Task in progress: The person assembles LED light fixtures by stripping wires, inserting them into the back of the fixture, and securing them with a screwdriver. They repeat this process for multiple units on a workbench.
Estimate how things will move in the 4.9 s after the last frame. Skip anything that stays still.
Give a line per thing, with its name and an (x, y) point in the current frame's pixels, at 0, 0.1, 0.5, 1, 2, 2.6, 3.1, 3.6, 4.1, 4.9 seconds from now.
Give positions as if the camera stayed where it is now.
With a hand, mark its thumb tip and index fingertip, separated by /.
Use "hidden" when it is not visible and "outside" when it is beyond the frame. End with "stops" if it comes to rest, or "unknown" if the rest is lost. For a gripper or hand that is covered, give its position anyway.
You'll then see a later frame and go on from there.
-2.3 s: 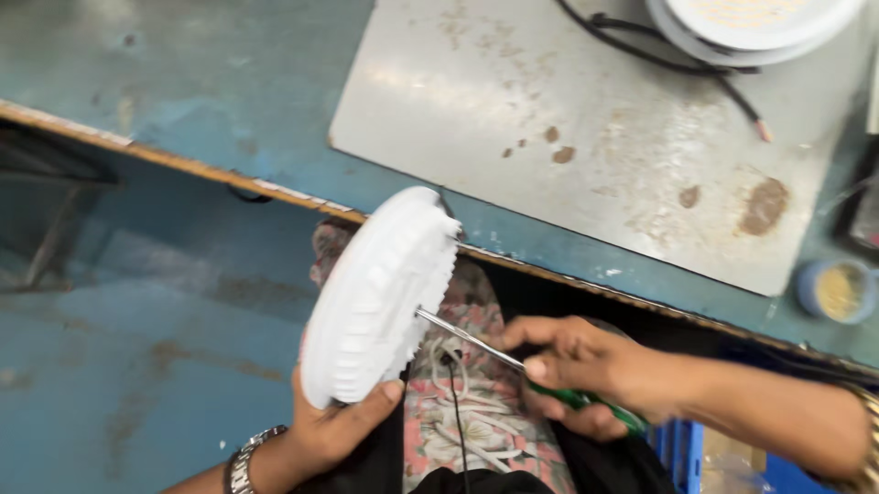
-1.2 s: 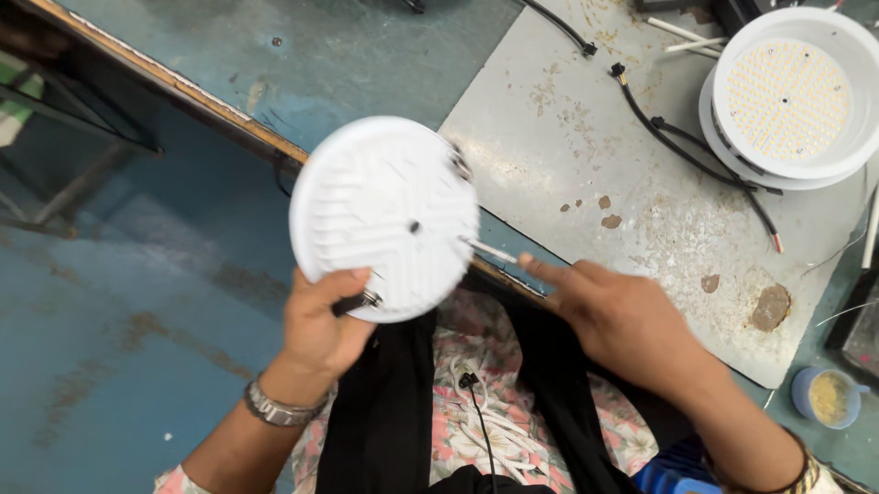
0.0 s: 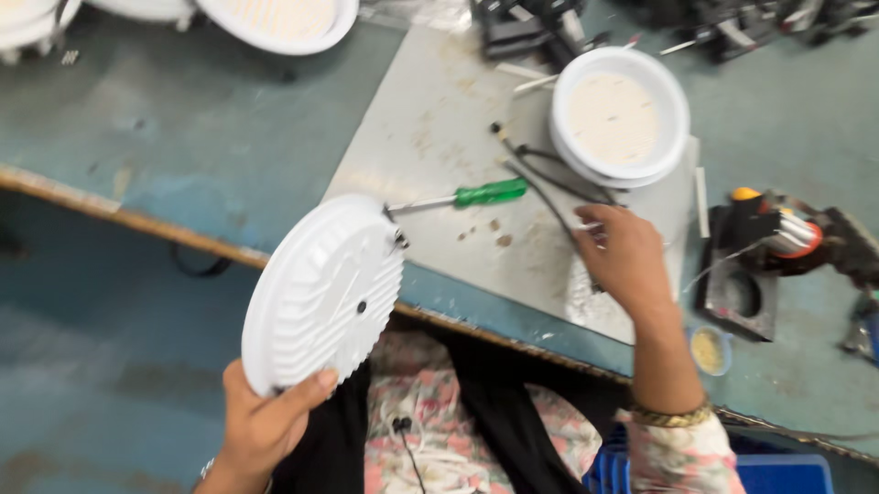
round white LED light fixture: (323, 295) (327, 296) (329, 299) (367, 241) (385, 208) (385, 208) (385, 208) (385, 208) (407, 216) (438, 272)
short black cable with connector: (552, 207) (541, 197) (531, 179) (614, 230) (573, 311) (561, 304) (574, 282) (570, 293) (558, 300) (523, 311)
left hand: (326, 378)/(328, 328) (327, 374)/(324, 321) (330, 371)/(320, 321) (362, 318)/(406, 266) (506, 328)/(503, 295) (513, 223)/(502, 226) (507, 245)/(495, 246) (439, 292)/(431, 255) (412, 290)/(420, 236) (415, 326)/(428, 307)
right hand: (580, 233)/(580, 213) (558, 207)/(560, 193) (541, 181)/(543, 176) (633, 185)/(630, 178) (552, 267)/(544, 242) (520, 289)/(507, 268) (505, 266)/(501, 259) (516, 273)/(509, 271) (519, 278)/(512, 277) (487, 303)/(485, 290)

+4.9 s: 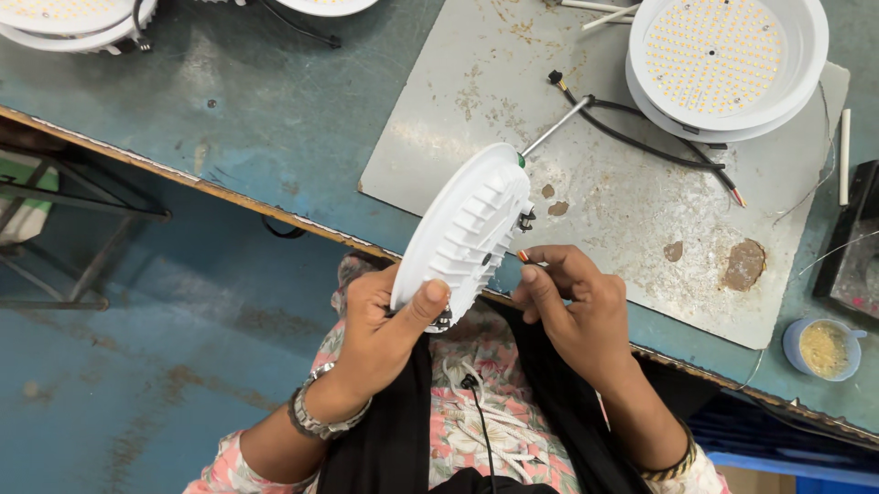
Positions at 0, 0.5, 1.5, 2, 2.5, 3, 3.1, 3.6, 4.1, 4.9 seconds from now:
round white LED light fixture: (463, 236) (473, 234) (477, 244) (481, 247) (476, 247) (470, 247) (470, 247) (484, 252) (453, 235) (451, 235)
short black cable with connector: (554, 281) (552, 287) (540, 293) (536, 299) (528, 289) (522, 287) (521, 288) (514, 281) (517, 275) (484, 257)
left hand: (439, 289)/(460, 271) (459, 291)/(473, 277) (462, 305)/(468, 283) (468, 306)/(473, 281) (459, 307)/(465, 285) (449, 305)/(456, 283) (448, 307)/(455, 287) (466, 326)/(463, 291) (413, 280)/(438, 271) (411, 281)/(435, 264)
right hand: (526, 270)/(526, 256) (523, 271)/(519, 261) (507, 282)/(505, 276) (508, 285)/(510, 278) (506, 278)/(510, 276) (496, 277)/(501, 275) (495, 277)/(500, 275) (491, 275)/(490, 261) (491, 272)/(495, 250) (494, 262)/(493, 254)

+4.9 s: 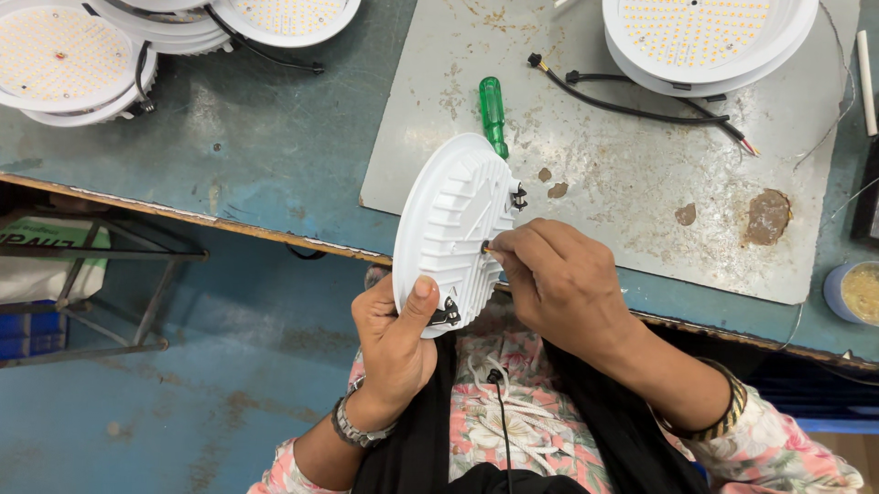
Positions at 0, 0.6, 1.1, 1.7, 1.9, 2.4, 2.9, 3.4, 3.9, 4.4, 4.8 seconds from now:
round white LED light fixture: (456, 233) (455, 232) (391, 166) stops
short black cable with connector: (494, 250) (494, 248) (590, 294) (720, 253) (720, 275) (638, 299) (580, 329) (625, 301) (577, 291) (575, 297) (590, 318)
left hand: (425, 285)/(447, 264) (424, 282)/(445, 264) (451, 220)/(448, 178) (590, 329)/(609, 295) (617, 354)/(621, 300) (623, 317)/(630, 306) (546, 348)/(542, 324) (622, 301)/(629, 285) (609, 297)/(606, 287) (584, 303)/(582, 300) (610, 329)/(607, 327)
right hand: (505, 253)/(502, 245) (506, 250)/(502, 242) (578, 228)/(561, 223) (793, 176)/(870, 141) (795, 212)/(867, 182) (676, 274)/(709, 251) (660, 303)/(675, 290) (627, 293)/(631, 298) outside outside outside

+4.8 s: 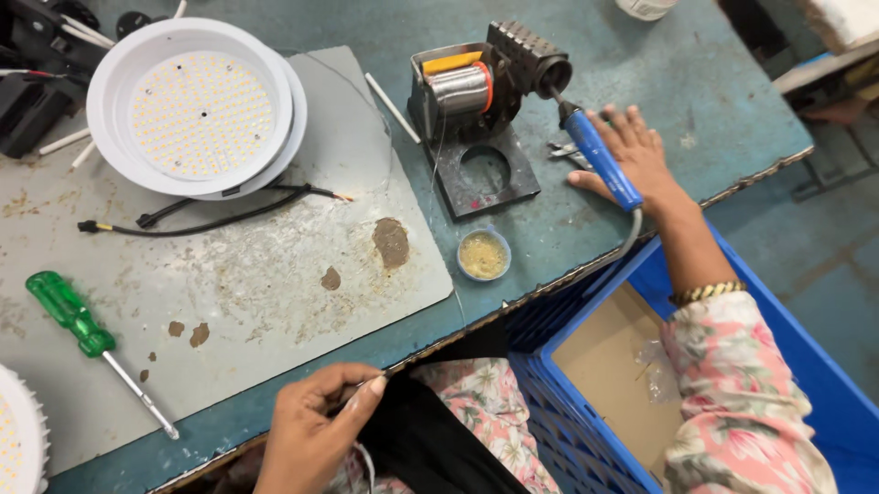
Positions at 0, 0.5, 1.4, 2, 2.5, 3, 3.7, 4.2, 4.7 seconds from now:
short black cable with connector: (350, 394) (348, 389) (318, 418) (303, 424) (303, 421) (305, 423) stops
green-handled wire stripper: (574, 151) (622, 185) (726, 249) (400, 400) (394, 406) (400, 412) stops
left hand: (370, 391)/(372, 387) (348, 391)/(351, 386) (343, 423)/(351, 415) (327, 400)/(338, 403) (323, 400)/(330, 400) (327, 407)/(332, 398) (328, 410)/(335, 401) (330, 411)/(338, 405) (329, 418)/(343, 420)
right hand: (566, 182)/(593, 108) (603, 205)/(623, 159) (744, 225)/(761, 206) (429, 473)/(378, 366) (414, 482)/(364, 372) (419, 480)/(378, 371) (424, 480)/(375, 387) (424, 474)/(380, 398) (423, 477)/(377, 400)

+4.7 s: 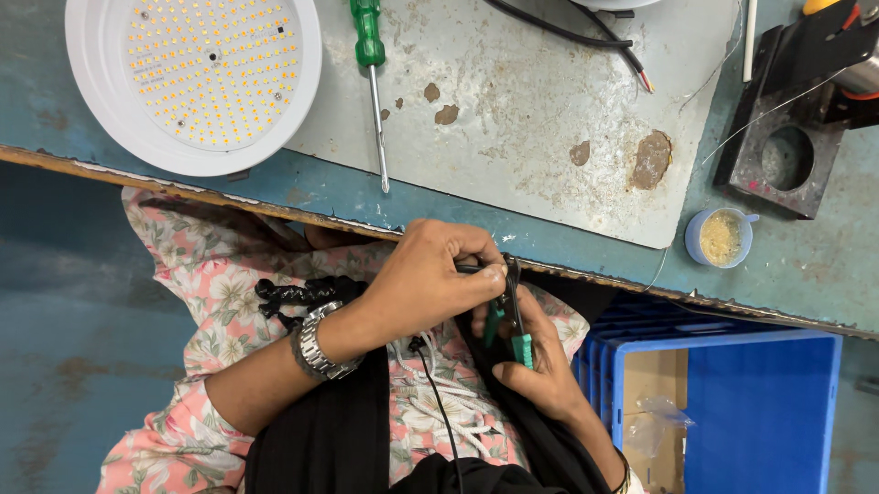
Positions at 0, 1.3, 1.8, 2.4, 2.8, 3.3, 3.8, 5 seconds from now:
short black cable with connector: (468, 268) (475, 277) (472, 293) (441, 316) (438, 299) (393, 253) (446, 140) (445, 60)
green-handled wire stripper: (510, 314) (513, 324) (510, 350) (491, 364) (540, 364) outside hidden hidden
left hand: (495, 275)/(495, 284) (500, 286)/(497, 292) (501, 308)/(500, 317) (479, 327)/(484, 330) (465, 309)/(469, 310) (389, 252)/(403, 266) (442, 166)/(511, 123) (379, 125)/(447, 186)
right hand: (501, 370)/(491, 284) (511, 372)/(494, 297) (511, 399)/(478, 321) (506, 415)/(460, 341) (550, 421)/(510, 328) (869, 263)/outside (728, 244)/(801, 198) (514, 228)/(519, 206)

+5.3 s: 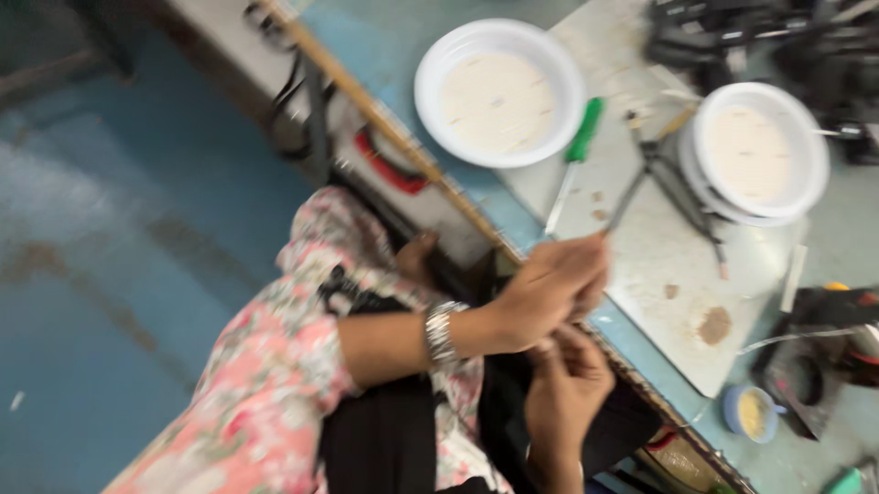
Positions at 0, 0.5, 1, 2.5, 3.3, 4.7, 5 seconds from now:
round white LED light fixture: (500, 93) (500, 93) (500, 93) (500, 93) (500, 93) (543, 221) (550, 223)
short black cable with connector: (607, 231) (534, 314) (534, 330) (551, 369) (546, 330) (516, 288) (513, 286)
left hand: (591, 254)/(583, 293) (514, 327)/(476, 338) (515, 339)/(477, 341) (577, 309)/(572, 297) (503, 198)/(509, 121) (454, 263)/(464, 252) (456, 264)/(467, 250)
right hand: (545, 340)/(555, 324) (582, 332)/(584, 307) (583, 327)/(585, 322) (593, 305)/(584, 304) (529, 308)/(531, 302) (500, 268)/(505, 267) (495, 267)/(507, 266)

